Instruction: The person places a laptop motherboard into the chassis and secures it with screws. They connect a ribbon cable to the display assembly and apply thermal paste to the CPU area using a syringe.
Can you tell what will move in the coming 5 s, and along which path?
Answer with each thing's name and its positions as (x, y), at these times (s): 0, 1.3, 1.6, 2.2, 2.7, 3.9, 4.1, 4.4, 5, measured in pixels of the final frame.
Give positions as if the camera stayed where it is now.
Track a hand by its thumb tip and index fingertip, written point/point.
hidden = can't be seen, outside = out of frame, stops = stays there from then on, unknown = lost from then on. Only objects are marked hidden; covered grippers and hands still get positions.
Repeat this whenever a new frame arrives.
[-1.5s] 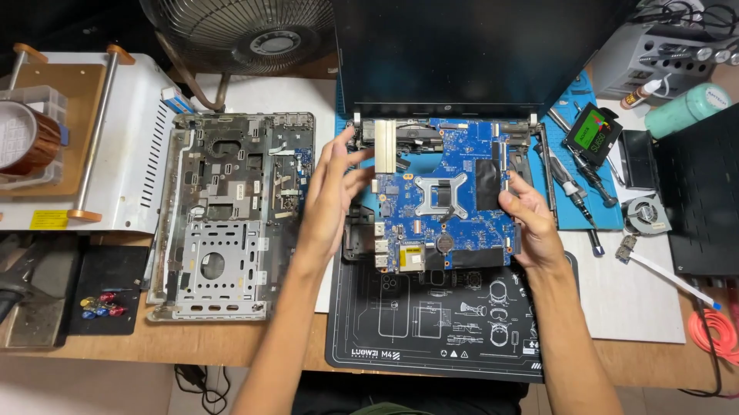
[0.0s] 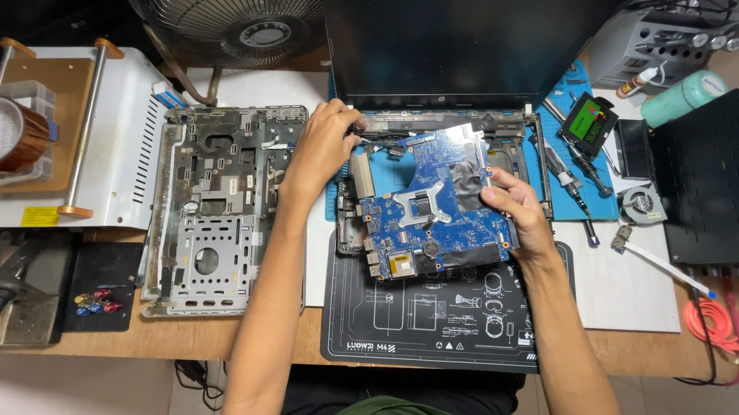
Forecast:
blue laptop motherboard: (434, 205) (431, 199) (433, 200) (428, 196) (420, 190) (423, 189) (423, 193) (427, 197) (415, 198)
black display cable with connector: (376, 141) (381, 139) (374, 138) (357, 99) (338, 109) (384, 138) (384, 138) (384, 138) (393, 138)
left hand: (356, 138)/(364, 128) (379, 114)/(389, 107) (353, 131)/(356, 127) (351, 124)/(348, 121) (349, 124)/(345, 125) (426, 192)/(450, 188) (431, 202)/(457, 194) (424, 196)/(446, 191) (387, 149)/(393, 134)
right hand: (485, 191)/(474, 179) (482, 188)/(474, 176) (480, 188)/(472, 176) (477, 186)/(471, 175) (464, 176)/(458, 166) (490, 182)/(461, 167) (491, 180)/(459, 171) (490, 179)/(461, 171) (482, 182)/(457, 164)

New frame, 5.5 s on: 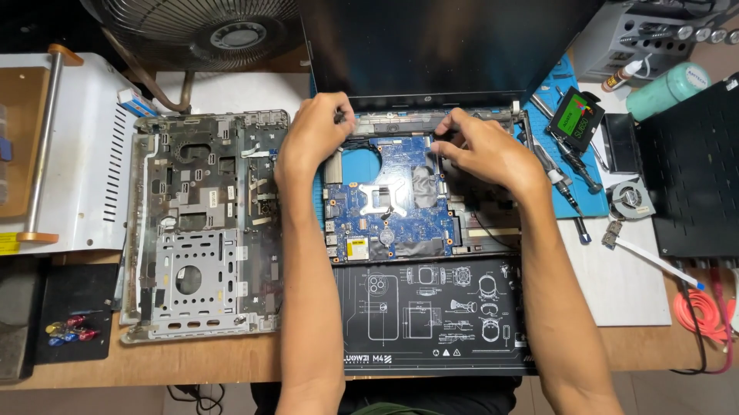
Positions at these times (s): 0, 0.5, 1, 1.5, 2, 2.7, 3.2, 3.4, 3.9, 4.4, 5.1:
black display cable with connector: (342, 118) (367, 134) (364, 134) (363, 130) (360, 126) (349, 118) (343, 119) (349, 120) (367, 126) (370, 128) (374, 121)
left hand: (346, 125)/(352, 127) (360, 143)/(362, 144) (361, 148)/(356, 146) (362, 147)/(355, 139) (365, 148)/(355, 140) (358, 135)/(360, 136) (351, 136)/(351, 138) (349, 139)/(350, 140) (363, 137)/(360, 139) (360, 138)/(360, 140) (370, 129)/(369, 131)
right hand: (438, 146)/(439, 135) (432, 149)/(430, 142) (431, 147)/(429, 145) (435, 144)/(429, 144) (436, 142)/(430, 143) (434, 144)/(429, 144) (396, 139)/(390, 127) (391, 144)/(386, 135) (400, 139)/(397, 135) (396, 144)/(396, 136) (398, 142)/(398, 143)

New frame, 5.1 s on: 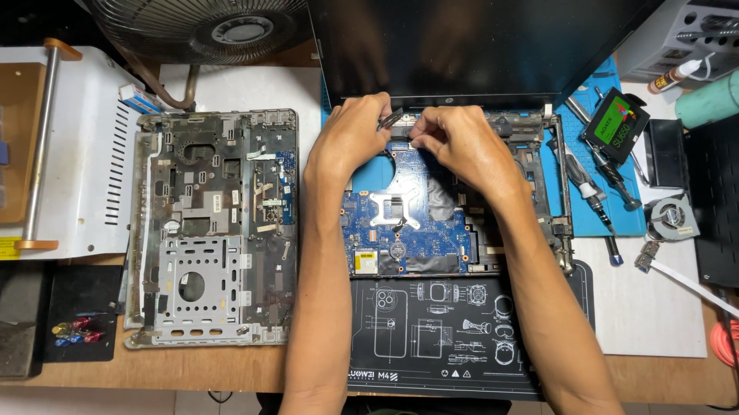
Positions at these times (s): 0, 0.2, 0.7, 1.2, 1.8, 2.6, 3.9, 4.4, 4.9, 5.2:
left hand: (385, 128)/(385, 129) (386, 129)/(386, 129) (385, 129)/(384, 129) (386, 129)/(387, 130) (393, 137)/(392, 134) (397, 139)/(396, 136) (396, 142)/(398, 135) (400, 145)/(401, 145) stops

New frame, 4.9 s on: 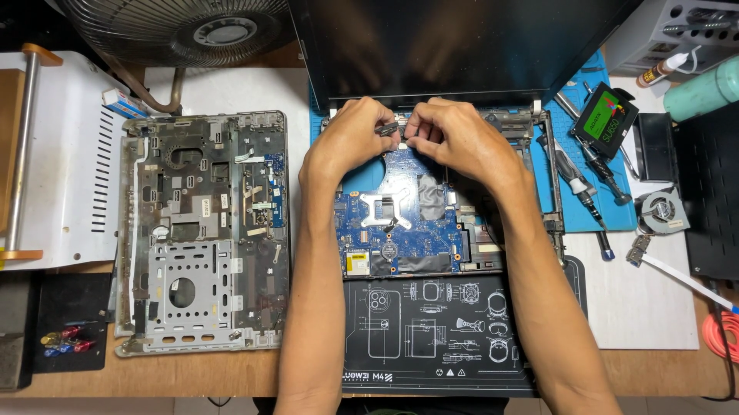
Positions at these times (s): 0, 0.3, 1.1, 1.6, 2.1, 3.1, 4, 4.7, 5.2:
black display cable with connector: (386, 128) (386, 127) (394, 134) (395, 135) (395, 134) (354, 146) (365, 130) (364, 132) (359, 134)
left hand: (391, 144)/(394, 144) (390, 145)/(395, 144) (397, 146)/(391, 146) (397, 142)/(385, 150) (399, 141)/(388, 147) (335, 144)/(332, 138) (349, 170)/(337, 163) (346, 142)/(336, 138) (340, 146)/(341, 139)
right hand: (413, 145)/(415, 138) (413, 144)/(415, 138) (413, 150)/(421, 148) (407, 152)/(421, 151) (406, 153)/(422, 150) (387, 149)/(384, 136) (398, 127)/(391, 118) (401, 120)/(396, 116) (402, 120)/(397, 117)

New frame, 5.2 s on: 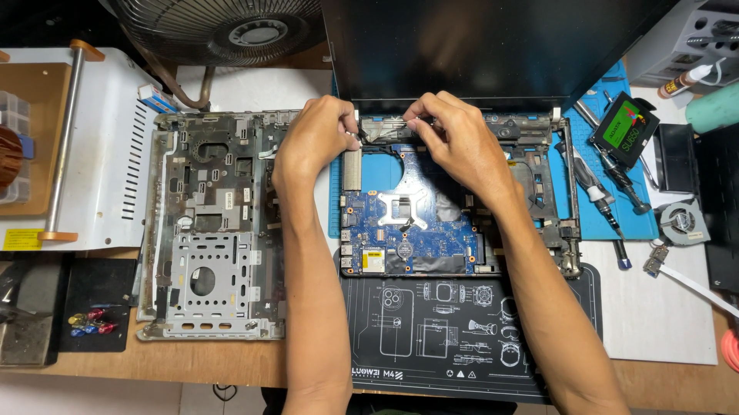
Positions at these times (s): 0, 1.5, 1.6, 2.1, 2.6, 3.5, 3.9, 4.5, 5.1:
left hand: (352, 149)/(354, 141) (345, 133)/(347, 142) (343, 132)/(344, 142) (345, 138)/(348, 138) (347, 140)/(350, 135) (334, 178)/(356, 149) (350, 179)/(357, 147) (358, 163)/(360, 143) (361, 155)/(362, 148)
right hand: (414, 124)/(410, 122) (405, 133)/(402, 128) (405, 133)/(402, 129) (408, 135)/(406, 133) (408, 135)/(405, 133) (396, 150)/(396, 141) stops

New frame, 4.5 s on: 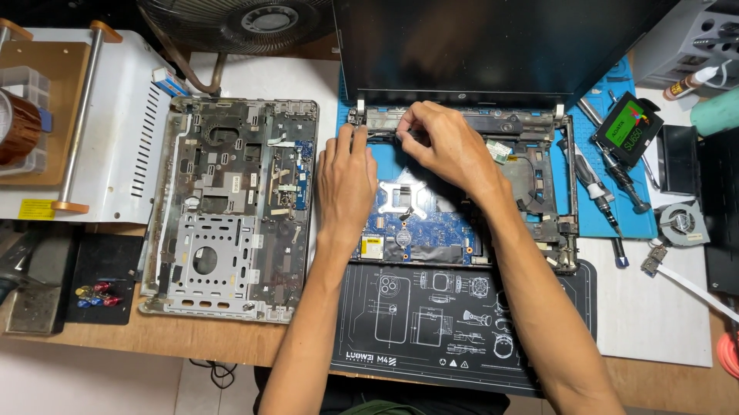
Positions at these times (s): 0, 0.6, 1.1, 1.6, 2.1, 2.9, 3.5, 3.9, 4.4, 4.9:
left hand: (365, 149)/(368, 131) (369, 142)/(370, 136) (371, 149)/(371, 135) (370, 150)/(374, 137) (367, 154)/(377, 135) (380, 158)/(395, 146) (390, 158)/(401, 141) stops
right hand: (399, 140)/(407, 136) (398, 138)/(402, 133) (396, 129)/(400, 127) (398, 130)/(404, 128) (400, 138)/(401, 134) (421, 133)/(417, 128) (418, 132)/(415, 130) (415, 131)/(411, 133) (423, 132)/(423, 128) (430, 140)/(427, 139)

